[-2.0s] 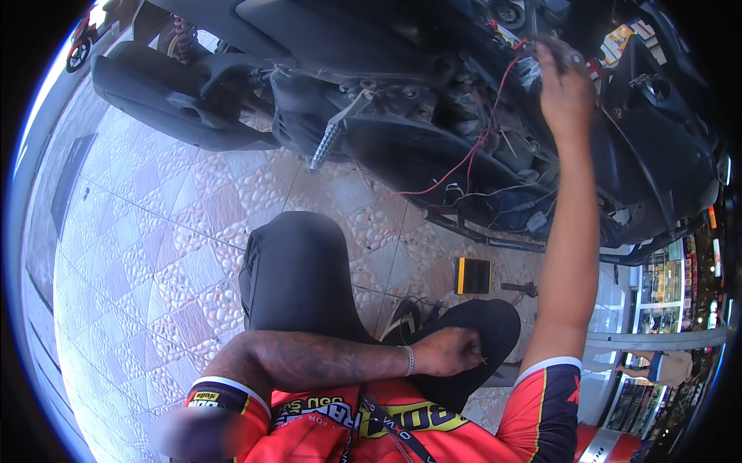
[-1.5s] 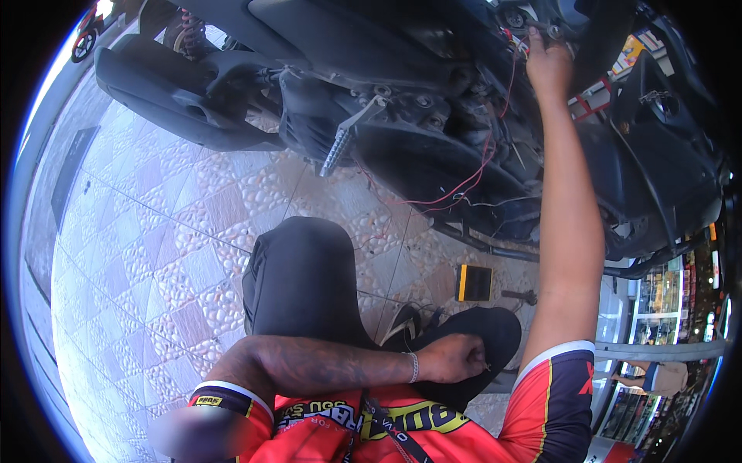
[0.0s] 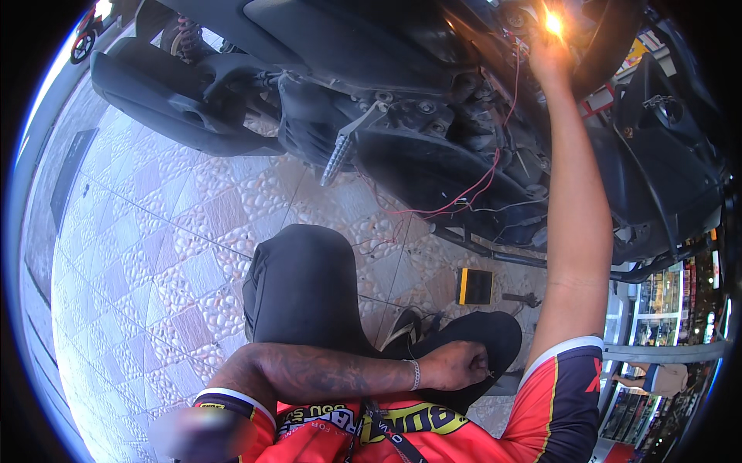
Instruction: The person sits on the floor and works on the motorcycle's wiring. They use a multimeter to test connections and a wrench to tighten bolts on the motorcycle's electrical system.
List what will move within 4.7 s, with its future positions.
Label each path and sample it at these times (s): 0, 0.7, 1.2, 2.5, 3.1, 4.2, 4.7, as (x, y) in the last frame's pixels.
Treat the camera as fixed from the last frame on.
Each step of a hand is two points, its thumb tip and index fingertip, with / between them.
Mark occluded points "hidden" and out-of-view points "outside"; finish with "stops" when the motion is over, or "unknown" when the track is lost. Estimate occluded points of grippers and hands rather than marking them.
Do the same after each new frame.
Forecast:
test light with red lead: (552, 31) (553, 28) (548, 28) (538, 138) hidden (398, 287) (398, 287)
black wire with brass terminal: (489, 373) (489, 373) (488, 373) (480, 378) (474, 382) hidden hidden
left hand: (482, 375)/(478, 369) (483, 375)/(477, 369) (482, 376)/(477, 370) (475, 380)/(471, 372) (470, 383)/(466, 374) (466, 372)/(463, 359) (475, 375)/(482, 355)
right hand: (530, 21)/(543, 21) (527, 26)/(535, 29) (530, 24)/(546, 21) (506, 157)/(518, 149) (446, 301)/(447, 295) (487, 98)/(491, 100) (488, 100)/(491, 100)

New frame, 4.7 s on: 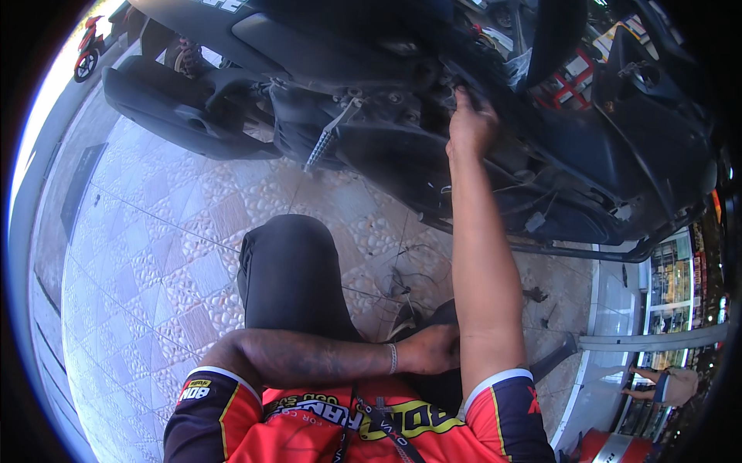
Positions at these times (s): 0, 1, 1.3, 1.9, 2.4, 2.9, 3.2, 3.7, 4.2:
black wire with brass terminal: hidden hidden hidden hidden (466, 366) (451, 346) (449, 344) (452, 348) (459, 351)
left hand: (469, 358)/(476, 338) (467, 360)/(467, 345) (474, 361)/(474, 344) (476, 367)/(475, 348) (455, 369)/(459, 353) (446, 344)/(450, 330) (448, 341)/(448, 328) (444, 352)/(447, 337) (454, 355)/(454, 337)
right hand: (457, 88)/(462, 89) (463, 87)/(467, 90) (467, 88)/(466, 91) (465, 84)/(468, 89) (528, 178)/(523, 168) (449, 360)/(451, 359) (404, 365)/(404, 367) (405, 356)/(407, 357) (502, 316)/(497, 313)

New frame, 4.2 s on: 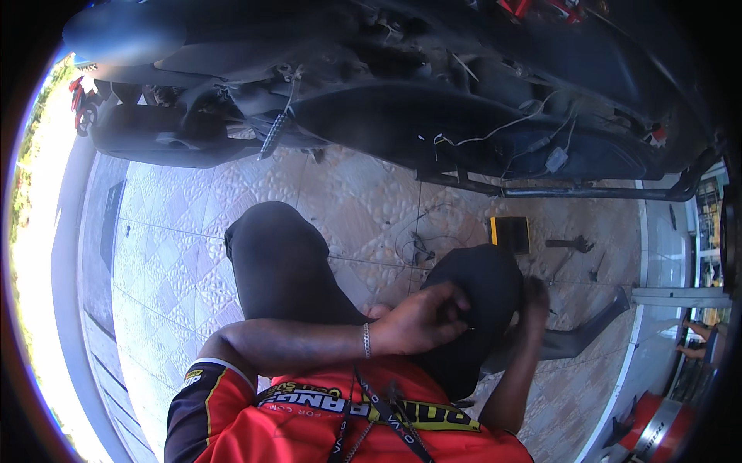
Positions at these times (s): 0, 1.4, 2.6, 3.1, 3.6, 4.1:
small silver wrench: hidden (376, 60) (429, 40) (509, 197) (518, 217) (446, 42)
black wire with brass terminal: (467, 326) (476, 330) (480, 330) (483, 304) (461, 230) (409, 81)
left hand: (462, 331)/(462, 310) (469, 334)/(471, 309) (475, 335)/(476, 305) (476, 312)/(474, 282) (459, 249)/(451, 227) (419, 102)/(414, 105)
right hand: (535, 276)/(530, 272) (389, 38)/(378, 40) (444, 40)/(425, 42) (484, 240)/(501, 232) (471, 237)/(501, 241) (404, 65)/(426, 67)

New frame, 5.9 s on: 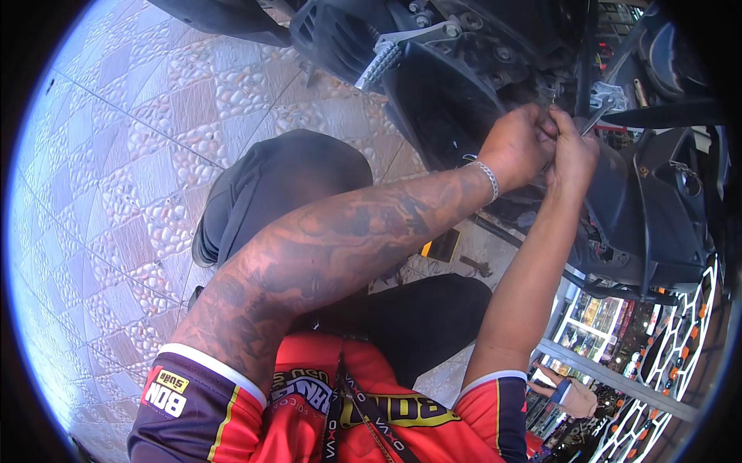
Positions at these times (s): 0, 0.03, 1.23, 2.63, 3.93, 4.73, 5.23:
black wire with brass terminal: (551, 109) (551, 109) (547, 104) (550, 100) (552, 127) (554, 114) (554, 117)
left hand: (549, 146)/(544, 133) (550, 146)/(545, 133) (545, 138)/(542, 127) (542, 132)/(539, 127) (549, 157)/(541, 133) stops
right hand: (552, 108)/(563, 114) (552, 108)/(563, 114) (551, 98)/(570, 111) (553, 94)/(570, 105) (559, 94)/(578, 104) (561, 107)/(562, 111) (564, 110)/(557, 104)

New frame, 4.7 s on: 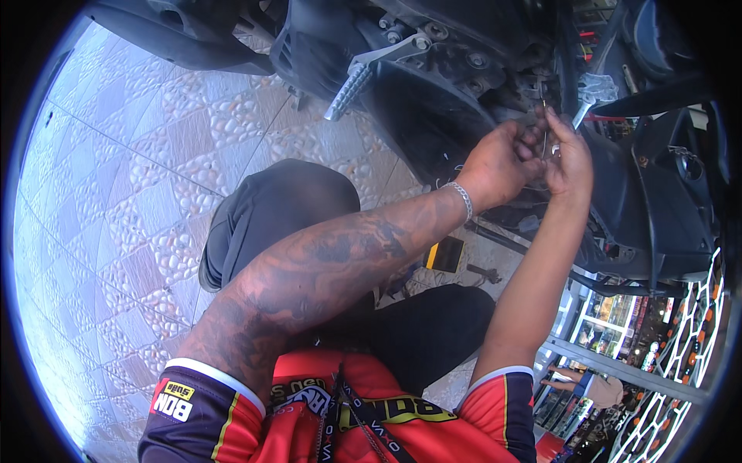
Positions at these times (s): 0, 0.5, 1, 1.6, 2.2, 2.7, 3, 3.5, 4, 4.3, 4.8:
small silver wrench: (576, 122) (573, 124) (568, 126) (549, 110) (540, 93) (557, 117) (548, 112) (547, 110) (551, 118) (553, 123) (548, 110)
black wire with brass terminal: (541, 119) (542, 122) (529, 129) (522, 139) (516, 145) (514, 145) (513, 148) (516, 154) stops
left hand: (541, 170)/(527, 145) (542, 170)/(526, 146) (528, 152)/(518, 159) (524, 159)/(516, 168) (521, 162)/(513, 170) (519, 164)/(511, 173) (518, 168)/(509, 177) (520, 170)/(512, 180) (521, 172)/(513, 182) stops
right hand: (548, 110)/(550, 115) (551, 114)/(545, 108) (565, 129)/(545, 135) (556, 115)/(536, 117) (554, 86)/(537, 79) (563, 127)/(546, 124) (557, 125)/(540, 123) (554, 116)/(538, 116) (560, 106)/(547, 100) (560, 125)/(545, 120) (553, 110)/(537, 112)

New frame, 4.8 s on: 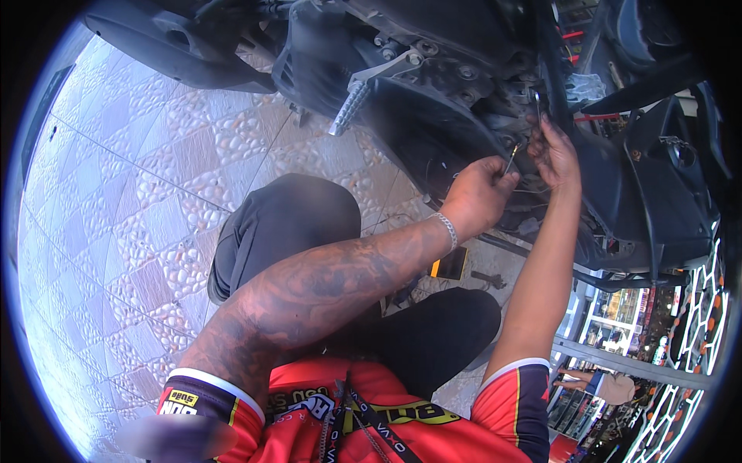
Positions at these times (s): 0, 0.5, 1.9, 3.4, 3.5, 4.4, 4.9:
small silver wrench: (539, 113) (538, 112) (538, 116) (541, 129) (538, 126) (535, 114) (531, 121)
black wire with brass terminal: (511, 160) (512, 162) (508, 164) (503, 171) (503, 172) (504, 177) (495, 180)
left hand: (514, 180)/(508, 187) (517, 181)/(510, 190) (516, 180)/(512, 190) (514, 187)/(508, 198) (515, 189)/(509, 201) (516, 194)/(512, 205) (509, 194)/(505, 203)
right hand: (543, 113)/(528, 117) (544, 99)/(530, 91) (547, 108)/(533, 100) (547, 128)/(533, 120) (543, 126)/(530, 120) (541, 112)/(526, 108) (538, 121)/(524, 123)

